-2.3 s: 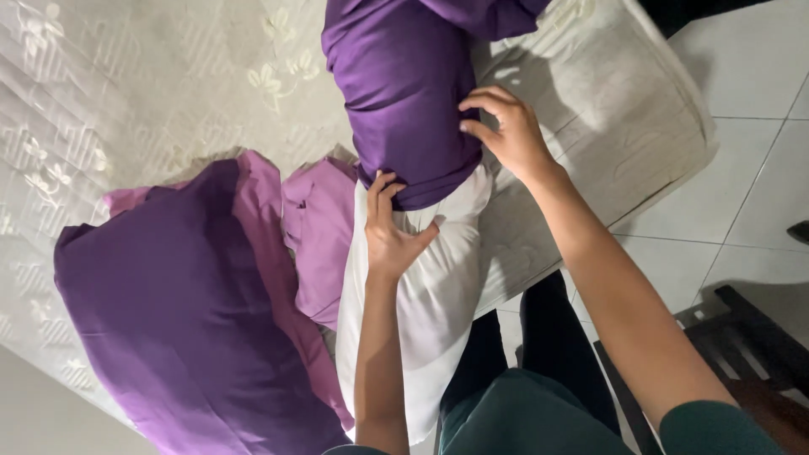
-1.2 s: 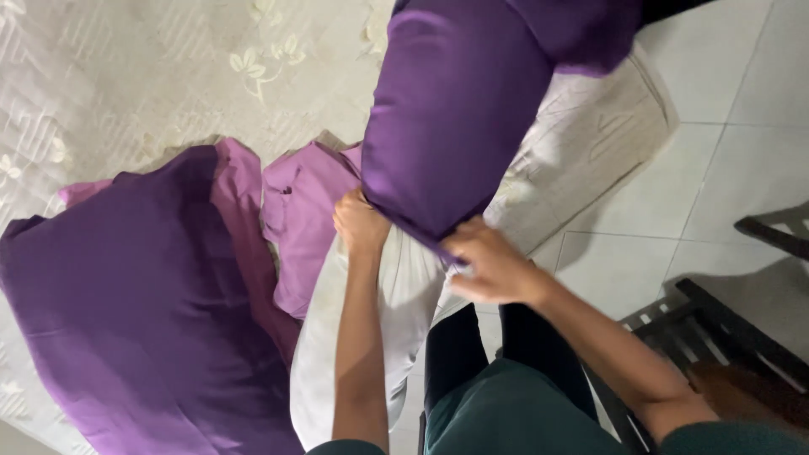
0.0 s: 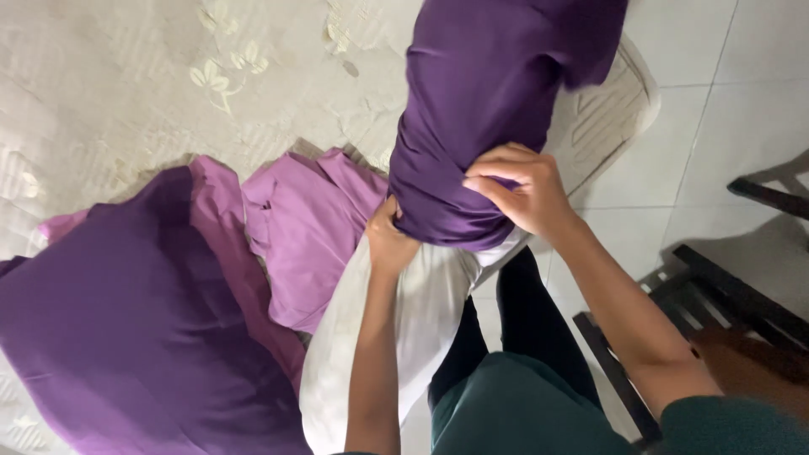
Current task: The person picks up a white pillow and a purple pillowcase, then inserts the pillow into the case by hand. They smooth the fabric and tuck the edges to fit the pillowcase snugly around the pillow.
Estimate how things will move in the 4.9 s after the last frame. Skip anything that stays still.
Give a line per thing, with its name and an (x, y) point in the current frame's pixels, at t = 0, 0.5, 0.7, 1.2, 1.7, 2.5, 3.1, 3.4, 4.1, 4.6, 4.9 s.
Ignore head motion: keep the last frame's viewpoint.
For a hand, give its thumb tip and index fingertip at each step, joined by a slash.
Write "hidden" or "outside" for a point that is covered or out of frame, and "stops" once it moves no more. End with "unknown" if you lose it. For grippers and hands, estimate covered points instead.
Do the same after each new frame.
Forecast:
white bolster pillow: (421, 303) (428, 308) (436, 295) (371, 297) (433, 297) (432, 293) (437, 299) (426, 295) (421, 310) (369, 284) (371, 266)
dark purple bolster pillowcase: (487, 107) (478, 105) (472, 90) (466, 92) (487, 110) (468, 90) (505, 105) (498, 117) (488, 127) (431, 119) (463, 83)
left hand: (437, 215)/(408, 219) (442, 235)/(409, 167) (460, 216)/(451, 142) (480, 215)/(450, 193) (442, 174)/(410, 149) (420, 162)/(424, 164) (423, 157)/(426, 155) (399, 200)/(392, 177) (451, 223)/(422, 202) (479, 225)/(475, 207) (446, 229)/(443, 219)
right hand: (466, 181)/(466, 181) (538, 100)/(533, 80) (538, 119)/(534, 121) (500, 121)/(503, 138) (508, 118)/(511, 122) (427, 154)/(433, 105) (428, 184)/(430, 179) (528, 215)/(561, 189) (454, 274)/(469, 271) (479, 206)/(492, 183) (456, 191)/(451, 157)

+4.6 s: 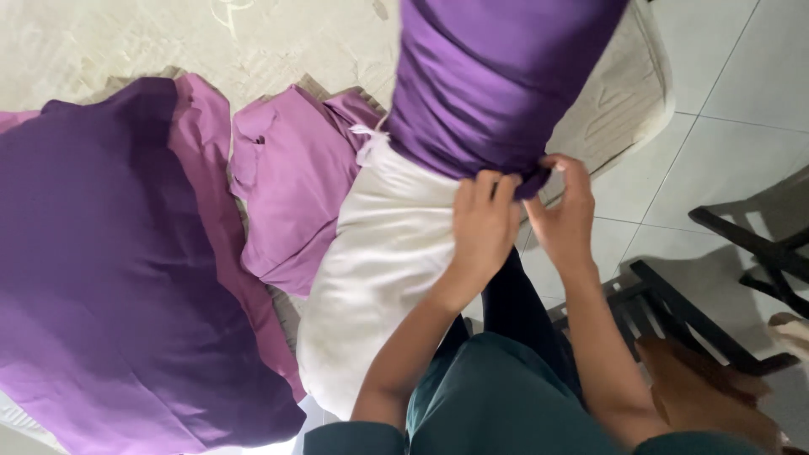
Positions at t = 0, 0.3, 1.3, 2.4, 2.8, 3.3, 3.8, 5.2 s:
white bolster pillow: (386, 246) (387, 228) (410, 237) (416, 237) (410, 241) (406, 246) (437, 240) (465, 261)
dark purple bolster pillowcase: (496, 82) (536, 54) (581, 23) (552, 29) (604, 36) (594, 41) (584, 52) (594, 86)
left hand: (514, 204)/(519, 183) (475, 204)/(475, 192) (514, 217)/(499, 197) (538, 183)/(489, 170) (515, 188)/(485, 186) (483, 179)/(475, 152) (446, 114)/(434, 117) (497, 106)/(488, 121)
right hand: (520, 184)/(542, 162) (494, 167)/(502, 129) (543, 132)/(574, 86) (585, 108)/(566, 83) (530, 133)/(548, 97) (533, 155)/(530, 133) (505, 199)/(496, 190) (613, 86)/(620, 87)

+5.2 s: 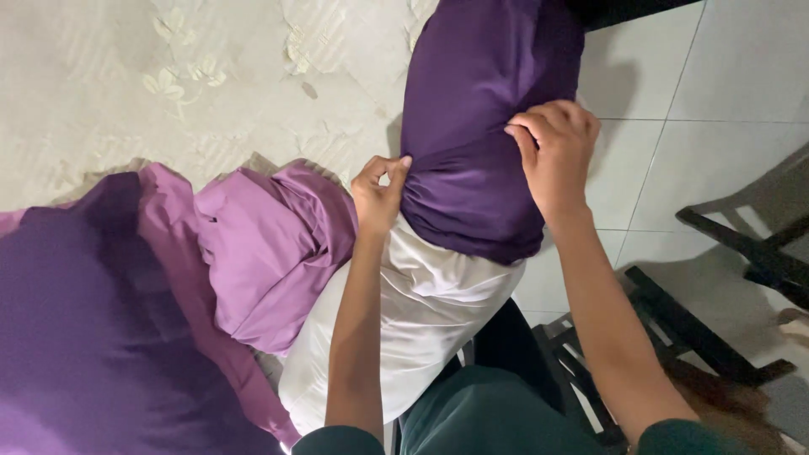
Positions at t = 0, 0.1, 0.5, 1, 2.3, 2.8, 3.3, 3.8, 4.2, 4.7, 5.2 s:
white bolster pillow: (407, 310) (404, 314) (396, 329) (359, 327) (401, 332) (394, 324) (395, 326) (405, 319) (404, 320) (398, 324) (406, 328)
dark purple bolster pillowcase: (487, 126) (473, 129) (438, 138) (440, 141) (468, 148) (485, 144) (482, 148) (489, 130) (505, 137) (486, 150) (475, 157)
left hand: (408, 159)/(404, 173) (391, 153)/(388, 170) (361, 189)/(365, 200) (472, 187)/(427, 122) (428, 202)/(407, 200) (410, 201)/(360, 163) (416, 216)/(416, 224) (413, 123)/(420, 131) (387, 141)/(422, 143) (407, 160)/(420, 162) (392, 155)/(396, 164)
right hand: (501, 125)/(508, 125) (486, 159)/(490, 156) (537, 117)/(539, 76) (490, 145)/(487, 138) (498, 193)/(520, 146) (505, 209)/(499, 199) (483, 110)/(487, 112) (439, 158)/(445, 131) (448, 130)/(443, 141) (471, 181)/(485, 148) (487, 224)/(480, 199)

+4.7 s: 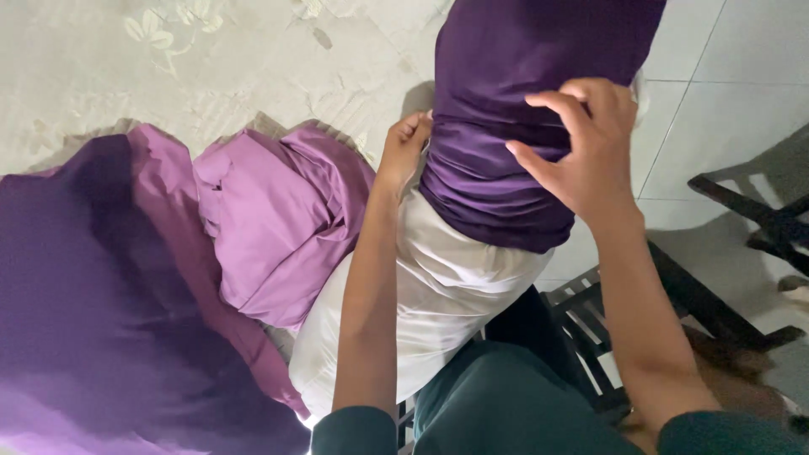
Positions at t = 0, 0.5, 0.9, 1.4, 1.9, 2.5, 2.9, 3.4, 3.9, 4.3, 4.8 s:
white bolster pillow: (420, 291) (425, 295) (428, 315) (418, 291) (441, 288) (425, 322) (418, 291) (408, 289) (372, 308) (378, 324) (365, 323)
dark purple bolster pillowcase: (525, 107) (508, 117) (503, 116) (495, 115) (494, 107) (474, 117) (494, 94) (474, 64) (484, 67) (431, 68) (447, 86)
left hand: (432, 119)/(446, 121) (413, 113)/(417, 123) (517, 264)/(503, 194) (433, 189)/(422, 145) (482, 207)/(415, 154) (442, 210)/(434, 212) (418, 208)/(401, 187) (397, 213)/(383, 231) (431, 220)/(411, 221) (490, 256)/(485, 241) (434, 244)/(370, 231)
right hand: (510, 141)/(531, 103) (521, 189)/(515, 162) (561, 153)/(565, 150) (544, 190)/(545, 160) (548, 167)/(527, 154) (493, 234)/(493, 221) (564, 177)/(569, 131) (462, 140)/(464, 126) (458, 209)/(474, 190) (454, 190)/(452, 157) (428, 235)/(429, 222)

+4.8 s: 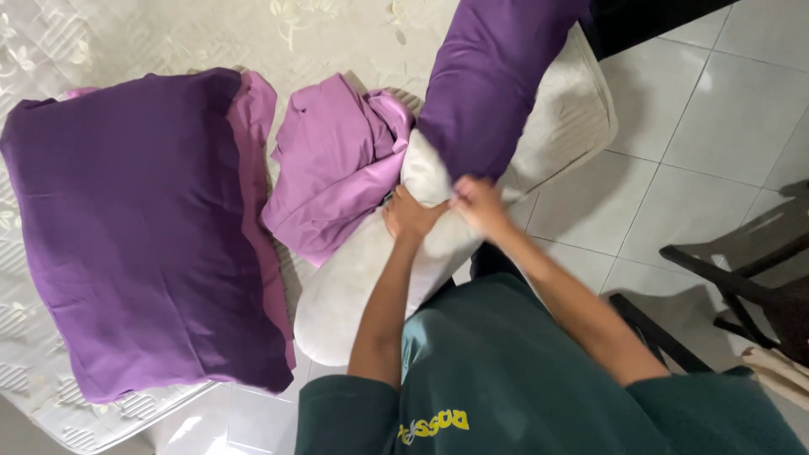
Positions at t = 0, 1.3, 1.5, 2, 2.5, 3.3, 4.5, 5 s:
white bolster pillow: (377, 265) (338, 290) (375, 244) (392, 257) (368, 231) (359, 220) (413, 253) (365, 251)
dark purple bolster pillowcase: (490, 86) (485, 75) (532, 64) (541, 78) (535, 92) (484, 91) (520, 118) (532, 116)
left hand: (453, 203)/(403, 190) (408, 231)/(388, 223) (421, 195)/(407, 186) (487, 238)/(437, 187) (446, 186)/(429, 150) (416, 180)/(417, 175) (464, 212)/(451, 199) (501, 76)/(497, 85)
right hand: (449, 203)/(452, 195) (436, 179)/(423, 158) (498, 161)/(533, 137) (483, 168)/(490, 183) (483, 188)/(496, 175) (477, 171)/(469, 171) (532, 91)/(535, 91) (525, 139)/(519, 134)

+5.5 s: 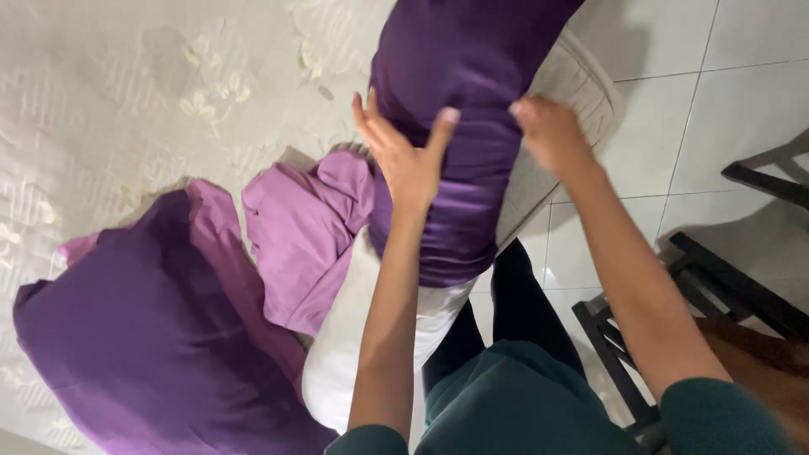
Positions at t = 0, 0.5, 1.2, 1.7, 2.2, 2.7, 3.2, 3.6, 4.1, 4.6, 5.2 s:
white bolster pillow: (354, 322) (401, 333) (406, 330) (333, 349) (322, 350) (341, 343) (340, 347) (334, 353) (362, 340) (351, 330) (345, 321)
dark purple bolster pillowcase: (455, 126) (458, 137) (479, 149) (472, 153) (474, 152) (493, 148) (479, 160) (475, 158) (456, 149) (448, 145) (450, 142)
left hand: (456, 115)/(372, 94) (425, 132)/(410, 148) (424, 125)/(427, 123) (412, 129)/(413, 138) (434, 64)/(432, 70) (428, 126)/(431, 131) (421, 148)/(427, 155) (404, 134)/(406, 139) (521, 247)/(464, 187) (435, 203)/(425, 156) (408, 174)/(398, 134)
right hand: (517, 113)/(520, 123) (473, 153)/(493, 96) (459, 107)/(474, 86) (483, 162)/(457, 123) (512, 179)/(514, 174) (455, 134)/(455, 128) (527, 163)/(520, 117) (513, 183)/(501, 168) (513, 108)/(513, 105) (519, 156)/(509, 140) (487, 203)/(489, 198)

